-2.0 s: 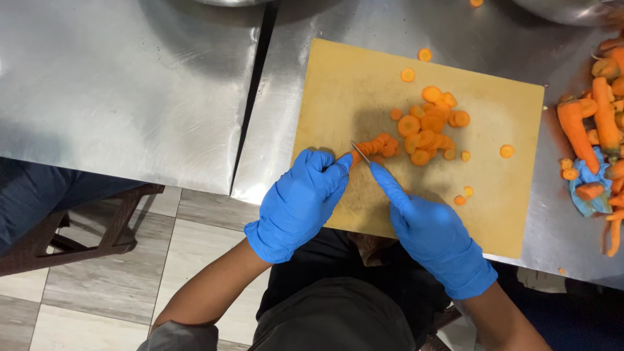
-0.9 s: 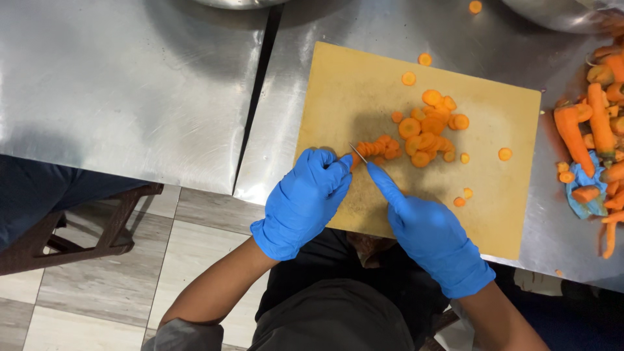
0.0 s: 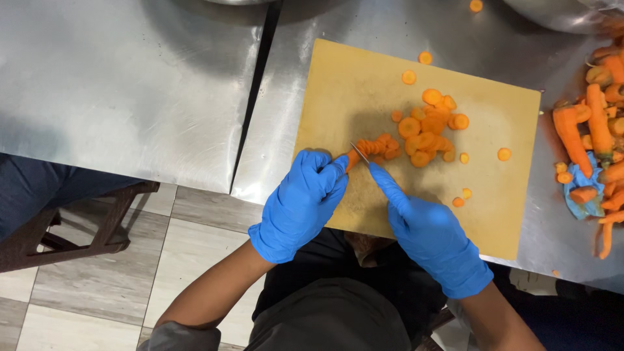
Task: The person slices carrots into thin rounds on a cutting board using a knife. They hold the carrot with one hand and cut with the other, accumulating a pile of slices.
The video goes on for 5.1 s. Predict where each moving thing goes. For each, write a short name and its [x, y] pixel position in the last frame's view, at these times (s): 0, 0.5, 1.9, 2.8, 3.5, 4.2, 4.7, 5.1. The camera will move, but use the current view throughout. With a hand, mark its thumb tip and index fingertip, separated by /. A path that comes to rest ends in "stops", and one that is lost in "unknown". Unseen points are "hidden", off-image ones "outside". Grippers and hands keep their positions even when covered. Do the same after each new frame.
peeled carrot: [350, 161] [351, 162] [347, 162] [343, 169] stops

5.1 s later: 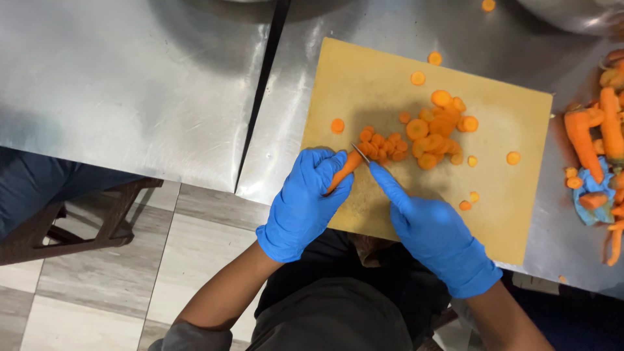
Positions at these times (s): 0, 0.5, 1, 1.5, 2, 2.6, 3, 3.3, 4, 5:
small kitchen knife: [363, 155] [361, 160] [360, 158] [361, 159] [358, 158] [366, 157] [356, 159] [355, 156] [381, 165] [377, 165]
peeled carrot: [343, 171] [342, 173] [342, 171] [342, 169] [343, 167] [337, 176] [335, 172] [334, 169] [336, 169] [321, 160]
pile of carrot slices: [429, 135] [429, 135] [429, 135] [429, 135] [429, 135] [429, 135] [429, 135] [429, 135] [415, 134] [415, 151]
left hand: [349, 180]/[343, 156] [347, 181]/[341, 155] [348, 180]/[344, 154] [345, 182]/[340, 151] [346, 181]/[342, 152] [342, 185]/[336, 159] [340, 182]/[333, 157] [339, 179]/[334, 158] [340, 180]/[334, 155] [323, 170]/[311, 144]
right hand: [399, 206]/[376, 169] [395, 209]/[375, 171] [395, 207]/[374, 171] [393, 207]/[376, 169] [391, 208]/[371, 168] [390, 209]/[381, 169] [384, 207]/[370, 172] [384, 208]/[369, 169] [395, 204]/[386, 159] [396, 219]/[387, 174]

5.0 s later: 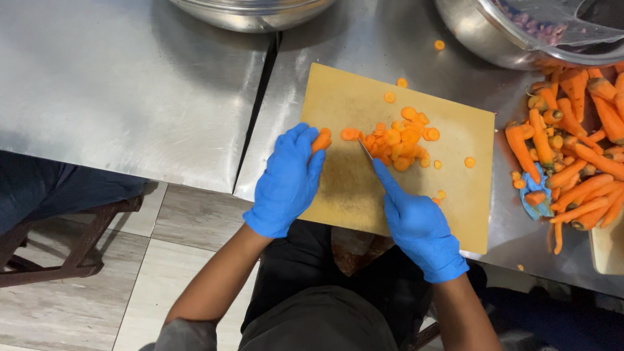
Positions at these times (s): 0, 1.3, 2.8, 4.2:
small kitchen knife: [368, 152] [348, 151] [346, 151] [342, 151]
peeled carrot: [320, 144] [330, 159] [330, 155] [328, 161]
pile of carrot slices: [400, 140] [398, 127] stops
left hand: [321, 154]/[312, 130] [336, 168]/[332, 148] [335, 169]/[332, 145] [334, 171]/[330, 150]
right hand: [386, 200]/[377, 160] [370, 199]/[361, 161] [371, 200]/[362, 163] [370, 195]/[353, 159]

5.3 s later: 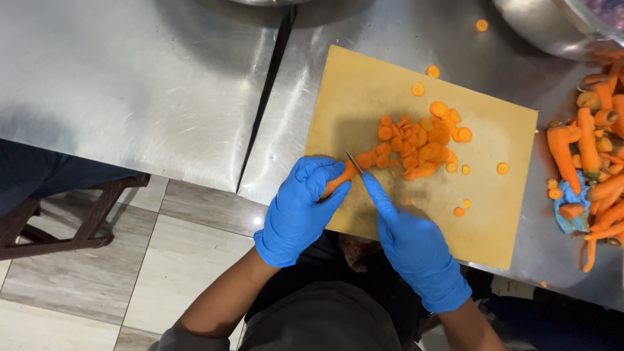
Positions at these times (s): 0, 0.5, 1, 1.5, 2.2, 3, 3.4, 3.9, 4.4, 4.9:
small kitchen knife: [356, 164] [358, 165] [353, 160] [356, 164] [355, 163] [351, 161] [354, 166] [358, 166] [346, 162] [354, 146]
left hand: [347, 187]/[343, 168] [345, 190]/[344, 167] [346, 190]/[345, 167] [345, 189]/[343, 165] [345, 188]/[342, 167] [345, 190]/[341, 166] [346, 189]/[338, 168] [345, 188]/[340, 168] [342, 186]/[336, 166] [337, 180]/[329, 155]
right hand: [383, 216]/[371, 177] [383, 215]/[372, 178] [383, 213]/[366, 176] [382, 212]/[370, 176] [382, 212]/[370, 175] [382, 214]/[364, 174] [382, 216]/[369, 179] [381, 213]/[373, 175] [381, 213]/[361, 175] [371, 206]/[367, 158]

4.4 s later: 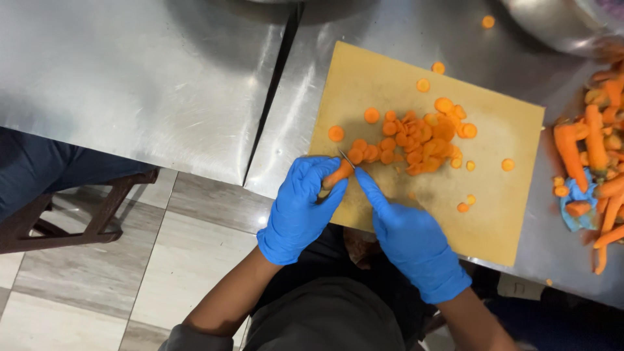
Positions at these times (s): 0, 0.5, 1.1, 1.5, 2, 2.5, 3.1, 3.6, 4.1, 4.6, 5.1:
small kitchen knife: [348, 160] [356, 144] [392, 158] [368, 163] [364, 162] [360, 156] [358, 157] [363, 161] [357, 160] [362, 164] [354, 162]
peeled carrot: [336, 175] [334, 168] [352, 166] [348, 171] [348, 169] [348, 172] [349, 171] [348, 169] [348, 168] [347, 177] [347, 176]
pile of carrot slices: [425, 137] [426, 150] [441, 136] stops
left hand: [344, 184]/[338, 163] [339, 177]/[331, 152] [356, 175]/[356, 154] [350, 183]/[348, 159] [352, 181]/[348, 158] [352, 182]/[349, 160] [353, 180]/[347, 160] [353, 178]/[346, 158] [353, 178]/[346, 156] [351, 185]/[347, 163] [352, 185]/[348, 163]
right hand: [382, 212]/[363, 173] [373, 204]/[370, 156] [407, 213]/[407, 177] [389, 218]/[383, 179] [388, 214]/[378, 176] [386, 209]/[375, 169] [390, 215]/[376, 173] [389, 213]/[378, 174] [387, 216]/[374, 176] [387, 216]/[378, 176] [388, 217]/[369, 176]

